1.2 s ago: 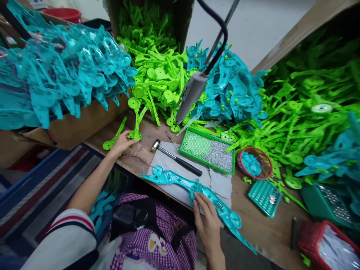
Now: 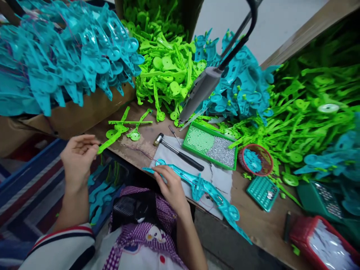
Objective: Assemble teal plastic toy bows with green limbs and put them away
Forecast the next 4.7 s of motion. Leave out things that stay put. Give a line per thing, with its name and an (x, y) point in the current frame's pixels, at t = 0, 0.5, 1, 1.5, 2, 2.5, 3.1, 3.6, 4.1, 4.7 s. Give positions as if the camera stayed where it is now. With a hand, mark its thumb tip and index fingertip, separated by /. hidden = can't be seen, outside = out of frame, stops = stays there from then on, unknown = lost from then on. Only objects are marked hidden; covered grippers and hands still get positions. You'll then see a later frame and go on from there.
green plastic bow limb: (112, 139) (141, 188) (165, 194) (193, 191) (184, 174) (166, 156) (156, 154) (155, 152) (155, 150) (154, 153)
left hand: (100, 147)/(93, 140) (106, 181)/(110, 172) (152, 151)/(151, 146) (160, 140)/(159, 136) (160, 149)/(161, 146) (150, 183)/(153, 183) (146, 177)/(149, 172) (148, 181)/(147, 178) (151, 179)/(155, 178) (152, 156)/(157, 146)
right hand: (154, 172)/(148, 167) (165, 194)/(166, 174) (180, 237)/(179, 210) (208, 222)/(202, 209) (194, 195)/(190, 187) (171, 173)/(172, 164) (160, 176)/(159, 162) (169, 176)/(165, 178) (146, 183)/(143, 163) (160, 157)/(160, 160)

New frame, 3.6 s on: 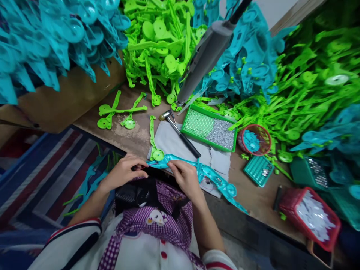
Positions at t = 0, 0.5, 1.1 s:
left hand: (148, 170)/(147, 167) (150, 167)/(155, 167) (149, 144)/(155, 133)
right hand: (169, 164)/(165, 165) (145, 173)/(141, 152) (159, 144)/(159, 147)

